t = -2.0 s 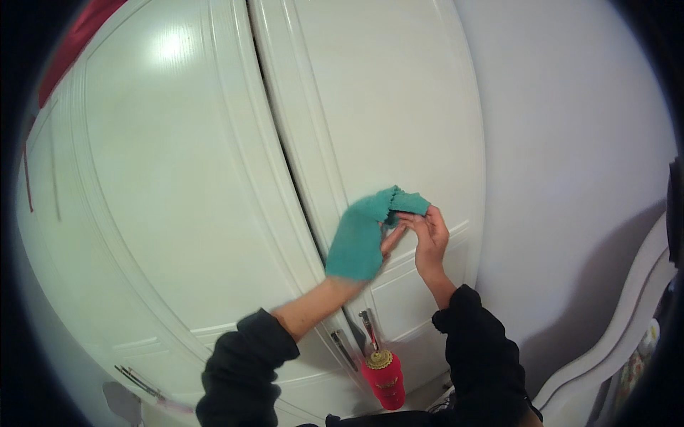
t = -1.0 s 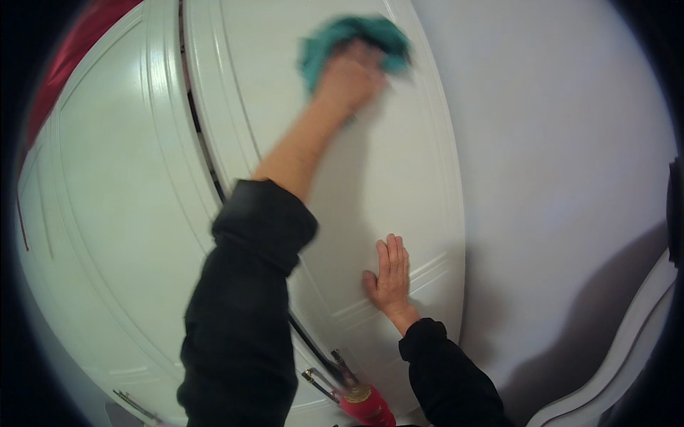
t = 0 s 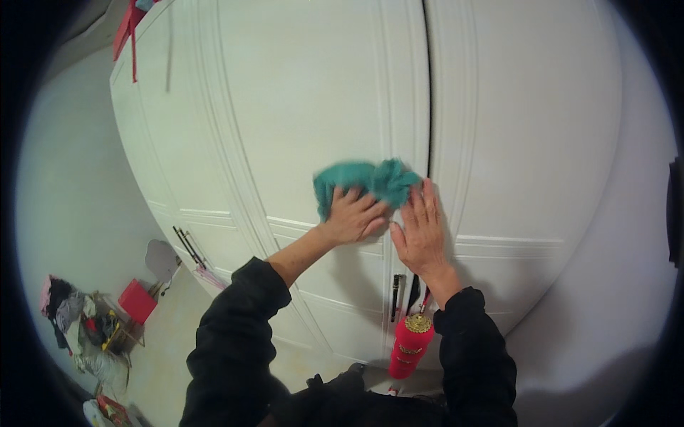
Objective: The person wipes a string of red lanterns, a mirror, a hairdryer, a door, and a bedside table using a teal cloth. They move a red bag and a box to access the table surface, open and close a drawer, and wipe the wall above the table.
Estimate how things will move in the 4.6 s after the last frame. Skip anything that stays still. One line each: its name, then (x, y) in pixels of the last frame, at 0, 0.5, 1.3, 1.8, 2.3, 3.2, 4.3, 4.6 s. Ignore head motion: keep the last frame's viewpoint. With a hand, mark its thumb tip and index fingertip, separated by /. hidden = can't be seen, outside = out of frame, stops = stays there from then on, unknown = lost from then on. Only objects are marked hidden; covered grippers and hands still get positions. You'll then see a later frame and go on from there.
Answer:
teal cloth: (363, 184) (350, 204) (235, 65) (370, 43) (181, 99) (157, 124) (157, 156) (180, 199)
left hand: (378, 216)/(390, 193) (361, 233)/(363, 219) (273, 40)/(256, 26) (385, 71)/(395, 40) (200, 82)/(189, 71) (167, 99)/(165, 92) (175, 157)/(167, 146) (194, 201)/(191, 195)
right hand: (402, 223)/(403, 197) (392, 222)/(395, 197) (374, 224)/(388, 194) (355, 216)/(371, 186) (299, 219)/(300, 190) (247, 205)/(240, 186) (250, 193)/(249, 174) (248, 196)/(242, 176)

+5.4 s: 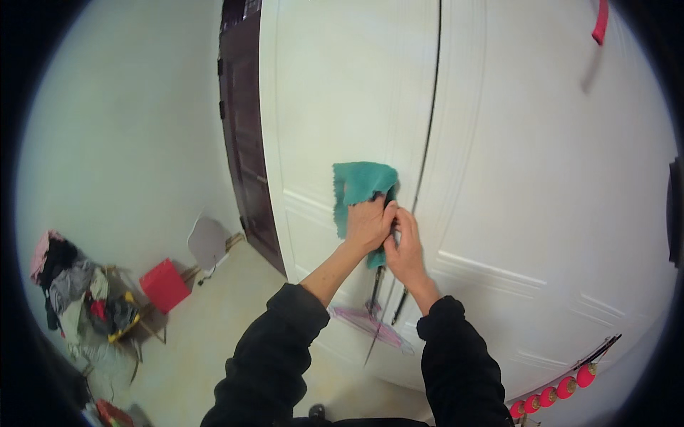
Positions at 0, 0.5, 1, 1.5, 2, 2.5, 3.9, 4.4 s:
teal cloth: (363, 192) (294, 96) (304, 35) (416, 19) outside (427, 109) (320, 281) (205, 332)
left hand: (393, 205)/(386, 199) (322, 84)/(317, 75) (324, 24)/(313, 12) (438, 36)/(442, 14) outside (433, 133)/(438, 121) (293, 266)/(301, 260) (177, 335)/(186, 327)
right hand: (392, 236)/(397, 210) (389, 208)/(398, 185) (378, 175)/(379, 150) (376, 182)/(380, 161) (364, 178)/(367, 157) (371, 202)/(370, 182) (332, 236)/(330, 226) (214, 306)/(211, 315)

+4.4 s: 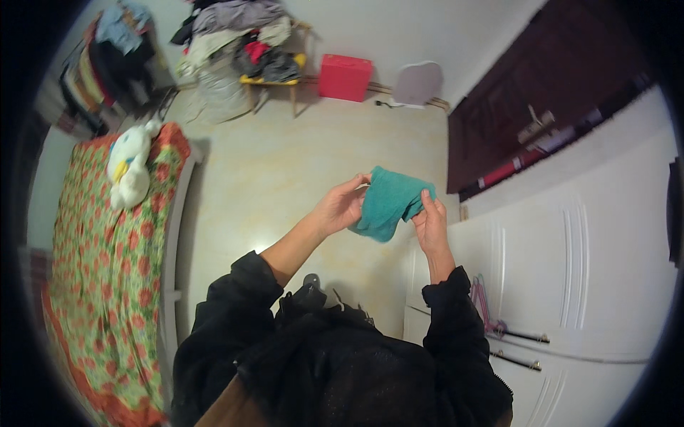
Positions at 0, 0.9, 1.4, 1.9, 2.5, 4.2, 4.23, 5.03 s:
teal cloth: (391, 201) (264, 273) (203, 347) (202, 402) (185, 406) outside outside outside
left hand: (360, 176)/(378, 176) (252, 303)/(252, 295) (219, 344)/(206, 346) (215, 392)/(212, 388) (188, 402)/(190, 402) outside outside outside
right hand: (427, 191)/(409, 187) (243, 229)/(251, 240) (213, 338)/(218, 335) (208, 409)/(209, 408) (196, 415)/(197, 417) outside outside outside

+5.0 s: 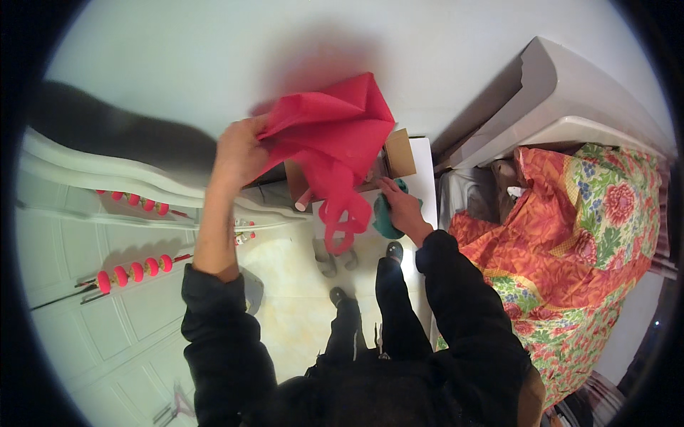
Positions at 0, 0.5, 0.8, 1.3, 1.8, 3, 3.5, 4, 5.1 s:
teal cloth: (391, 211) (394, 213) (391, 225) (407, 198) (403, 195) (446, 165) (397, 186) (429, 156) (419, 172)
red fabric bag: (329, 139) (345, 165) (343, 162) (342, 162) (341, 171) (331, 169) (320, 273) (307, 300) (303, 218)
brown cardboard box: (351, 171) (351, 171) (351, 171) (351, 171) (351, 171) (355, 169) (345, 270) (331, 293) (339, 212)
left hand: (275, 139)/(281, 118) (337, 178)/(346, 171) (344, 179)/(350, 168) (331, 167)/(316, 137) (334, 182)/(324, 166) (330, 186)/(326, 187) (310, 287)/(299, 277) (299, 317)/(287, 306) (294, 238)/(291, 229)
right hand: (386, 204)/(380, 179) (380, 210)/(378, 201) (395, 200)/(394, 190) (367, 184)/(373, 147) (359, 180)/(372, 160) (437, 183)/(441, 173) (386, 216)/(387, 200) (406, 162)/(414, 148) (424, 191)/(415, 176)

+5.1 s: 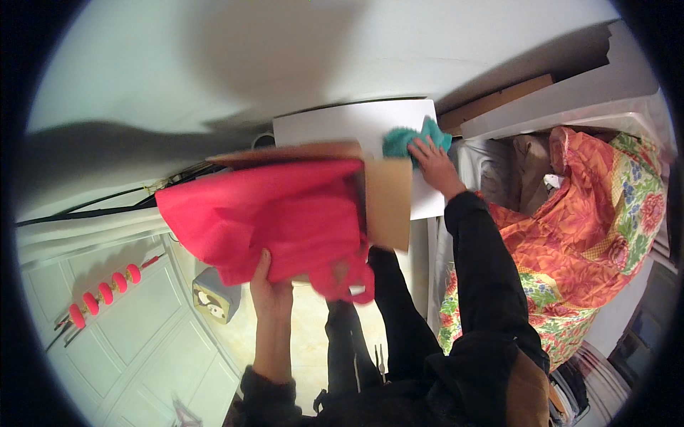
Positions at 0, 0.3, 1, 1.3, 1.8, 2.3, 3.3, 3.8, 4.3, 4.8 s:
teal cloth: (417, 141) (418, 133) (383, 198) (316, 214) (432, 207) (314, 207) (406, 197) (407, 192) (341, 200) (352, 196)
red fabric bag: (273, 222) (266, 176) (304, 112) stops
brown cardboard box: (321, 205) (305, 150) (338, 137) stops
left hand: (264, 253)/(258, 237) (274, 210)/(272, 199) (270, 233)/(281, 223) (301, 264)/(307, 258) (307, 221)/(308, 215) (293, 210)/(294, 204) (325, 215)/(326, 211) (334, 216)/(335, 214) (317, 207)/(316, 206) (309, 209)/(309, 207)
right hand: (424, 165)/(412, 146) (426, 159)/(422, 139) (376, 222)/(376, 204) (335, 233)/(327, 224) (411, 209)/(429, 209) (325, 216)/(329, 208) (396, 193)/(407, 190) (408, 191)/(411, 182) (352, 197)/(354, 191) (333, 202)/(342, 199)

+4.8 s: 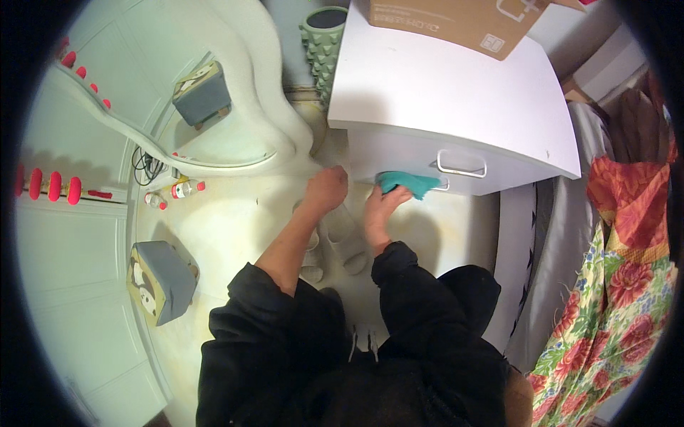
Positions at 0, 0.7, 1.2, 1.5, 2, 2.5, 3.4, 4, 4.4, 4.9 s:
teal cloth: (406, 184) (440, 200) (364, 185) (382, 192) (405, 203) (406, 232) (384, 208) (456, 165) (462, 192) (423, 213)
white drawer with metal handle: (427, 181) (427, 181) (427, 181) (427, 181) (430, 189) (430, 209) (430, 212) stops
white drawer with metal handle: (460, 161) (460, 161) (460, 161) (460, 161) (460, 161) (460, 161) (460, 161) (460, 161) (460, 161) (460, 179)
left hand: (342, 178)/(341, 179) (368, 190)/(369, 189) (340, 196)/(339, 197) (346, 189)/(344, 190) (358, 187)/(356, 189) (353, 190)/(347, 192) (355, 168)/(352, 183) (358, 190)/(351, 182) (357, 184)/(351, 187) (394, 216)/(384, 215)
right hand: (377, 187)/(391, 186) (454, 197)/(453, 188) (389, 178)/(378, 168) (406, 189)/(403, 184) (429, 191)/(423, 189) (431, 216)/(432, 216) (398, 216)/(400, 197) (411, 167)/(429, 151) (464, 186)/(468, 177) (469, 186)/(458, 181)

